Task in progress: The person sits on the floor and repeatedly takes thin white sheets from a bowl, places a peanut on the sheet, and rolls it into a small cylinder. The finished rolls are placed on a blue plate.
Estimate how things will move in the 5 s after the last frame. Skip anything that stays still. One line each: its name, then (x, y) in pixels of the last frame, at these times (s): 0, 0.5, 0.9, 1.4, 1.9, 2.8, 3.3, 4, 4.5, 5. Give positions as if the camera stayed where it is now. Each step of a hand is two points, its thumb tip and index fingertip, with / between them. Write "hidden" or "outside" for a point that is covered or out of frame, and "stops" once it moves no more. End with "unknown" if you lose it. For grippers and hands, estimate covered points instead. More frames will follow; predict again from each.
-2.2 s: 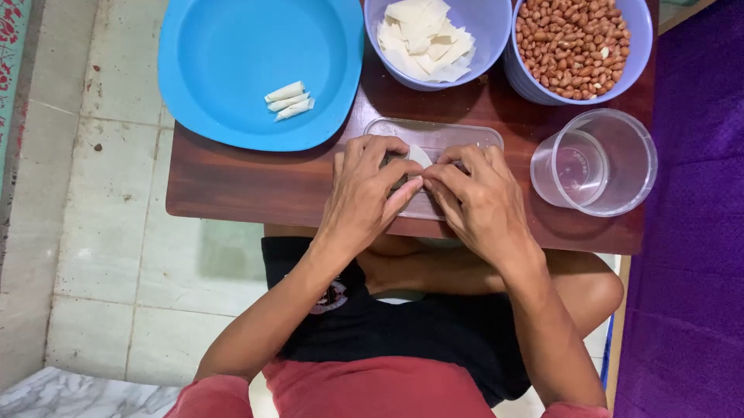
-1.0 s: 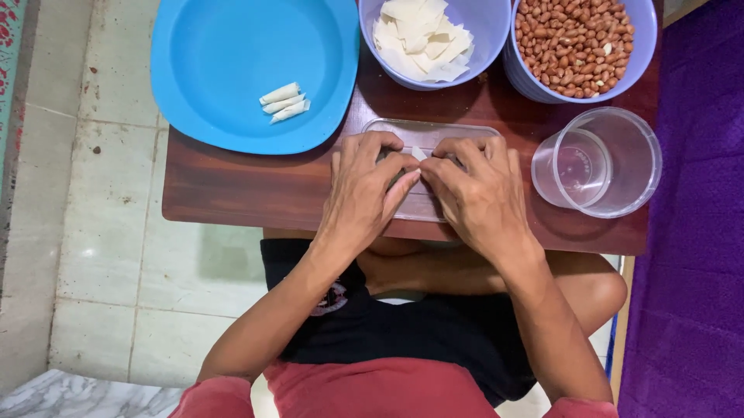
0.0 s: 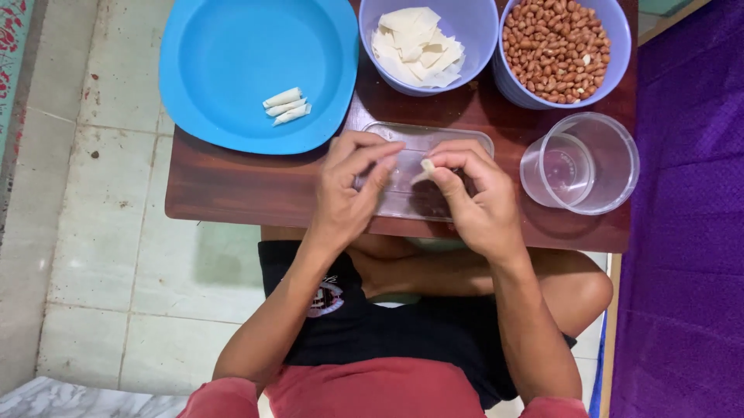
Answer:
small white wrapper roll: (427, 170) (441, 174) (429, 162) (434, 164) (443, 168) (494, 176) (501, 183) (488, 175) (481, 193) (468, 199)
left hand: (394, 160)/(405, 144) (436, 172)/(444, 155) (436, 168)/(429, 162) (441, 169)/(435, 166) (448, 179)/(440, 152) (498, 179)/(481, 135) (505, 184)/(490, 142) (491, 177)/(476, 133) (500, 217)/(477, 138) (492, 222)/(472, 147)
right hand: (435, 169)/(426, 170) (443, 169)/(432, 171) (441, 166)/(437, 158) (449, 169)/(441, 169) (453, 179)/(450, 177) (643, 200)/(621, 150) (531, 212)/(516, 175) (519, 212)/(525, 186) (509, 202)/(509, 178) (500, 209)/(496, 185)

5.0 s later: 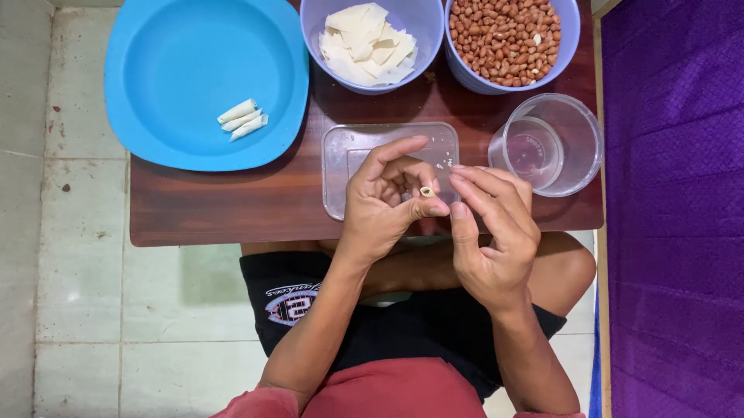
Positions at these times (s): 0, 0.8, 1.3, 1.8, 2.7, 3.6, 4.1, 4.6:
small white wrapper roll: (427, 193) (417, 191) (331, 177) (196, 105) (204, 102) (211, 108) stops
purple bowl of white sheets: (372, 29) (372, 29) (372, 29) (372, 29) (372, 29) (372, 29) (371, 57) (361, 52)
left hand: (452, 213)/(425, 140) (435, 211)/(394, 125) (346, 186)/(329, 148) (191, 106)/(173, 66) (192, 96)/(173, 58) (266, 75)/(265, 48) (317, 61)/(329, 46) (325, 104)/(326, 81)
right hand: (454, 199)/(447, 176) (423, 202)/(430, 182) (342, 184)/(338, 177) (209, 101)/(200, 93) (213, 92)/(210, 96) (350, 107)/(350, 87) (358, 151)/(356, 133) (354, 145)/(352, 128)

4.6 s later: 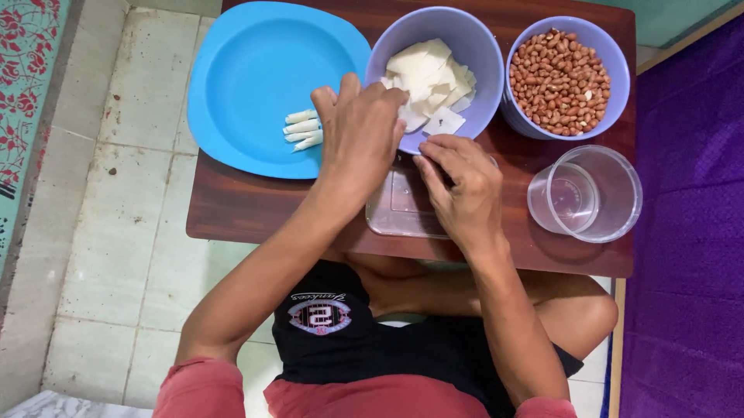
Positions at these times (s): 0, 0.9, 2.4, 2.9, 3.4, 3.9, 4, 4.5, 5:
thin white triangular sheet: (401, 102) (444, 169) (445, 186) (443, 194) (442, 199) (446, 188) (444, 189) (455, 182) (440, 175)
purple bowl of white sheets: (435, 80) (438, 65) stops
left hand: (399, 119)/(405, 100) (438, 179)/(444, 157) (440, 180)/(423, 186) (448, 181)/(446, 183) (447, 182)/(408, 205) (428, 154)/(437, 150) (447, 174)/(441, 170) (439, 171)/(424, 195) (438, 188)/(429, 135)
right hand: (421, 160)/(423, 144) (466, 174)/(465, 165) (467, 178)/(466, 170) (459, 178)/(458, 164) (462, 175)/(468, 152) (470, 178)/(499, 153) (458, 181)/(476, 159) (483, 177)/(502, 157) (458, 183)/(483, 157)

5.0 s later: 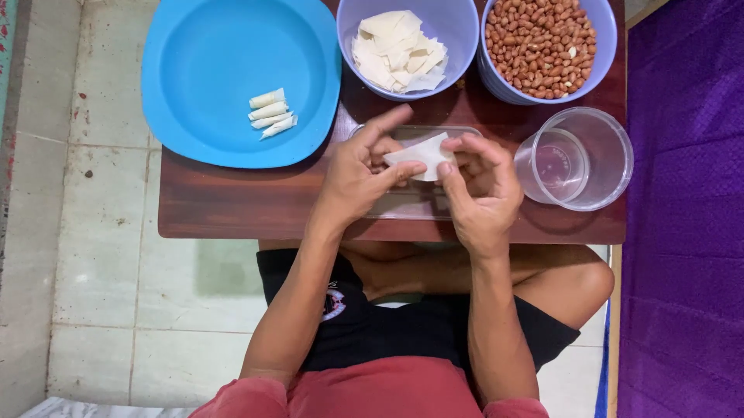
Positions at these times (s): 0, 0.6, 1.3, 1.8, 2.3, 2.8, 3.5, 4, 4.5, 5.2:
thin white triangular sheet: (423, 157) (432, 162) (423, 171) (424, 171) (440, 164) (423, 178) (423, 170) (427, 171) (433, 170) (439, 170)
left hand: (422, 171)/(408, 114) (417, 160)/(417, 147) (420, 170)/(425, 150) (432, 186)/(434, 152) (408, 155)/(414, 150) (415, 189)/(419, 147) (427, 203)/(424, 122) (413, 158)/(414, 151) (410, 152)/(417, 148) (415, 157)/(422, 153)
right hand: (443, 164)/(467, 133) (444, 156)/(444, 154) (436, 160)/(434, 154) (443, 160)/(439, 149) (469, 154)/(465, 139) (434, 164)/(429, 154) (447, 167)/(452, 138) (455, 163)/(470, 128) (454, 155)/(453, 153) (474, 150)/(458, 155)

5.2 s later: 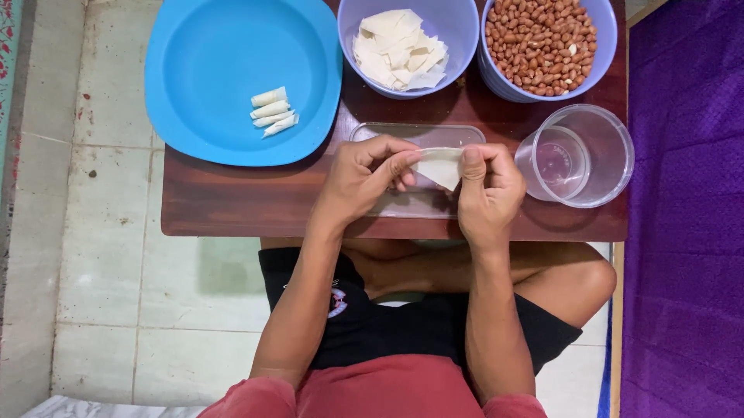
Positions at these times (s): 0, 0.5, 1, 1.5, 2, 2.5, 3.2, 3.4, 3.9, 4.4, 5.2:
thin white triangular sheet: (439, 167) (423, 148) (441, 150) (428, 161) (415, 166) (405, 187) (451, 169) (440, 171) (401, 172) (397, 167) (421, 165)
left hand: (416, 154)/(422, 150) (391, 138)/(403, 117) (404, 144)/(407, 139) (414, 152)/(416, 148) (410, 147)/(407, 161) (418, 156)/(400, 174) (425, 171)/(414, 183) (421, 160)/(413, 165) (398, 137)/(401, 152) (380, 126)/(385, 142) (420, 151)/(427, 164)
right hand: (474, 147)/(459, 152) (441, 165)/(439, 153) (471, 150)/(488, 121) (439, 157)/(440, 151) (420, 162)/(421, 157) (427, 165)/(420, 160) (494, 146)/(482, 140) (467, 150)/(472, 122) (425, 177)/(436, 125) (411, 187)/(406, 151) (442, 169)/(428, 189)

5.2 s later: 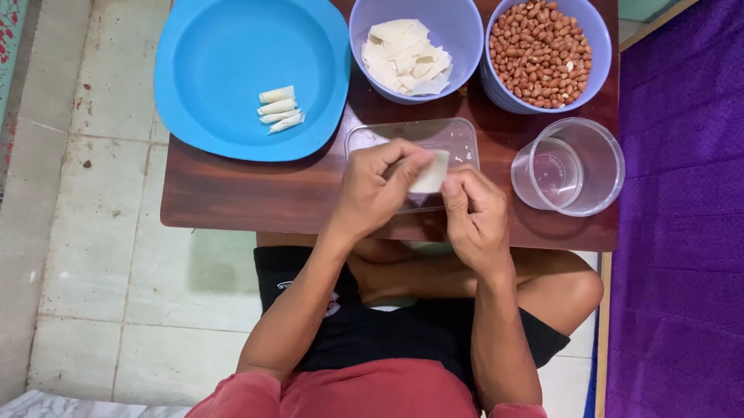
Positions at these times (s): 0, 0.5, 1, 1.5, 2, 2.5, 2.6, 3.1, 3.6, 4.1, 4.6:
thin white triangular sheet: (429, 172) (431, 180) (424, 156) (448, 163) (449, 178) (421, 178) (418, 169) (446, 188) (444, 178) (429, 187) (433, 188)
clear rectangular plastic lid: (413, 167) (422, 181) (426, 173) stops
left hand: (430, 158)/(435, 171) (443, 164)/(437, 178) (406, 155)/(408, 162) (432, 159)/(432, 170) (433, 176)/(423, 197) (423, 161)/(444, 158) (413, 150)/(440, 145) (428, 198)/(436, 204) (424, 179)/(425, 172) (426, 169)/(422, 170) (432, 189)/(420, 188)
right hand: (449, 176)/(433, 195) (446, 174)/(449, 156) (491, 167)/(466, 176) (453, 164)/(460, 149) (468, 156)/(465, 156) (423, 195)/(416, 188) (426, 195)/(415, 187) (475, 163)/(456, 160) (482, 172)/(474, 168) (445, 181)/(446, 177) (435, 180)/(433, 174)

